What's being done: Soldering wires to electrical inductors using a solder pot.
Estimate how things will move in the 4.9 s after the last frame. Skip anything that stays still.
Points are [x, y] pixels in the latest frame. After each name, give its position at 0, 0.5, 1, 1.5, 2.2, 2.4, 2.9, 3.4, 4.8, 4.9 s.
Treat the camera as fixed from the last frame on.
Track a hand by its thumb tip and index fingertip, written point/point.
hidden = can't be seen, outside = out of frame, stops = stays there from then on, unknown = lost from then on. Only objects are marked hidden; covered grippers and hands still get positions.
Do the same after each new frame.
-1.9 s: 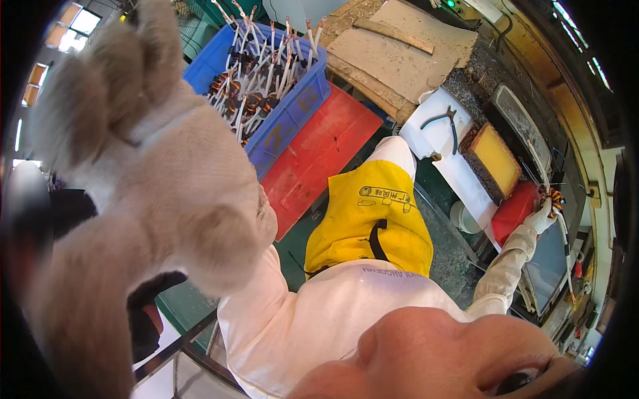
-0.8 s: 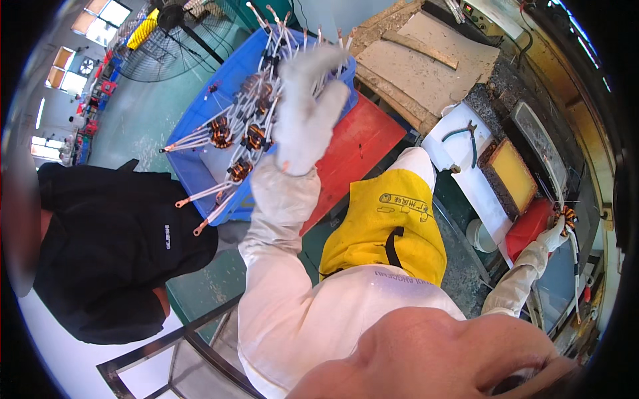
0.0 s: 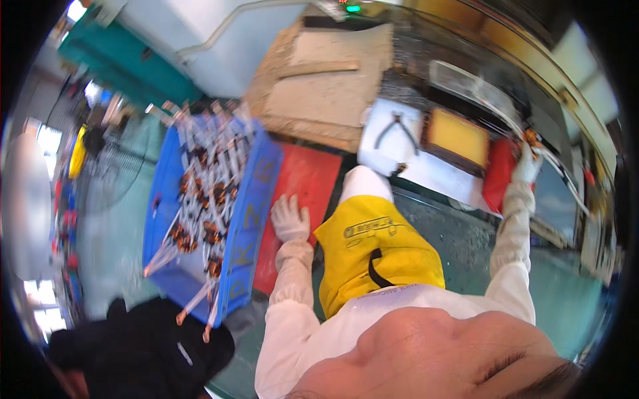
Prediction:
copper-wound inductor with white leads: [532, 140] [528, 142] [528, 142] [527, 142] [529, 142] [533, 141] [531, 135] [533, 139] [545, 146] [547, 147]
left hand: [303, 207]/[293, 196] [298, 209]/[290, 198] [298, 209]/[290, 197] [298, 209]/[291, 198] [303, 209]/[294, 197] [303, 193]/[273, 179] [207, 193]/[203, 182] [314, 202]/[303, 187] stops
right hand: [524, 143]/[532, 143] [523, 143]/[529, 143] [523, 143]/[528, 143] [521, 142]/[528, 142] [524, 143]/[530, 144] [523, 144]/[526, 137] [525, 140]/[530, 138] [526, 143]/[531, 140] [536, 151]/[540, 148] [537, 152]/[540, 148]

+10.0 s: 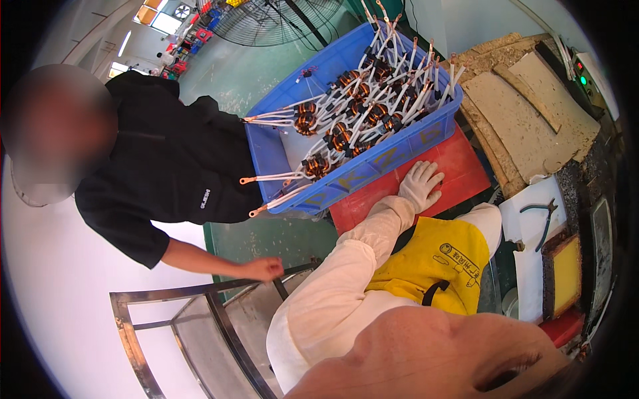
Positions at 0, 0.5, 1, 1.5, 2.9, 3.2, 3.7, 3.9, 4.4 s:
copper-wound inductor with white leads: hidden hidden [575, 360] [577, 355] [583, 346] hidden hidden hidden hidden
left hand: [438, 195]/[442, 175] [438, 191]/[441, 173] [431, 188]/[438, 173] [430, 184]/[436, 170] [431, 185]/[436, 171] [432, 187]/[438, 172] [431, 185]/[437, 171] [431, 185]/[437, 171] [436, 190]/[440, 173]

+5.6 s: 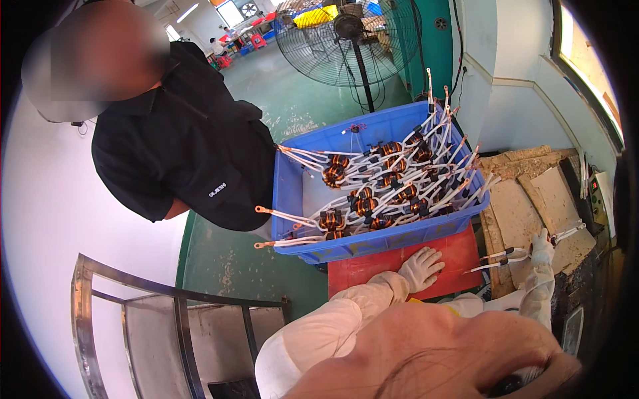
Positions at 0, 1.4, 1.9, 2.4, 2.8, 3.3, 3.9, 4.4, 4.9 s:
copper-wound inductor with white leads: [540, 245] [535, 255] [534, 257] [539, 257] [553, 288] [560, 321] [562, 322] [560, 320] [555, 301]
right hand: [534, 239]/[540, 233] [522, 250]/[535, 248] [516, 253]/[531, 247] [519, 257]/[525, 252] [537, 277]/[547, 281] [560, 308]/[564, 317] [565, 311]/[566, 321] [561, 309]/[563, 317] [548, 290]/[557, 297]

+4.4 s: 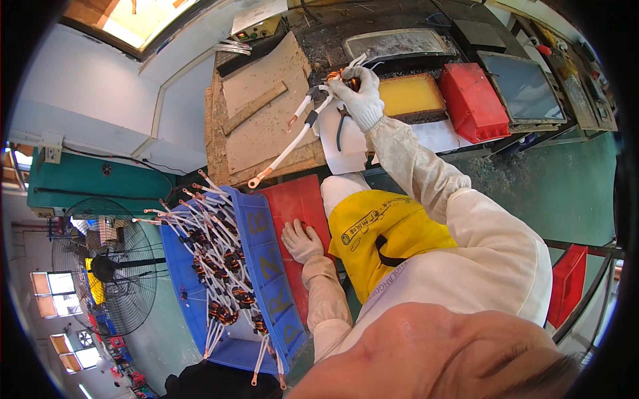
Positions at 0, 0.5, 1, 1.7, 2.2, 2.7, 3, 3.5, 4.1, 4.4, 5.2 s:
copper-wound inductor with white leads: [343, 82] [321, 96] [277, 97] [282, 104] [297, 79] [301, 78] [297, 87] stops
right hand: [331, 84]/[343, 76] [311, 107]/[319, 93] [285, 120]/[276, 114] [284, 123]/[277, 114] [295, 98]/[287, 91] [298, 97]/[296, 87] [297, 101]/[290, 92] [366, 194]/[356, 191] [379, 192]/[371, 189] [378, 194]/[371, 190] [364, 223]/[344, 210]

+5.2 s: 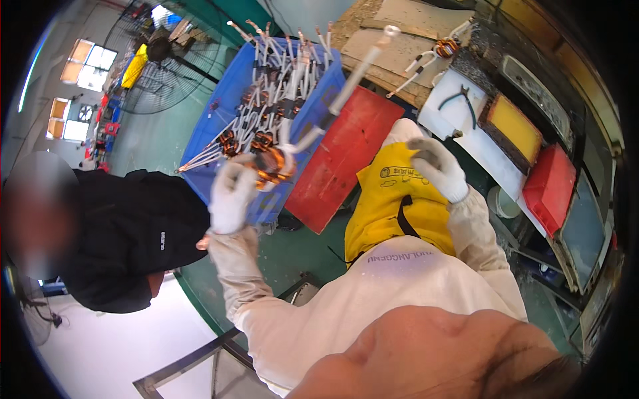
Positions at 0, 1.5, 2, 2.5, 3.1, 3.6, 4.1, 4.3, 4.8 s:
copper-wound inductor with white leads: [271, 166] [388, 186] [413, 181] [459, 154] [457, 176] [472, 172] [484, 180] [482, 174] [499, 172]
left hand: [251, 171]/[253, 172] [363, 192]/[358, 193] [398, 178]/[396, 163] [383, 171]/[385, 162] [367, 132]/[379, 131] [387, 126]/[389, 131] [401, 118]/[420, 119] [435, 157]/[441, 139] [394, 110]/[410, 117]
right hand: [417, 166]/[413, 143] [460, 133]/[443, 124] [394, 197]/[398, 167] [445, 168]/[450, 148] [441, 184]/[449, 169] [454, 178]/[457, 165] [460, 186]/[471, 172] [466, 182]/[473, 168] [491, 180]/[493, 162]

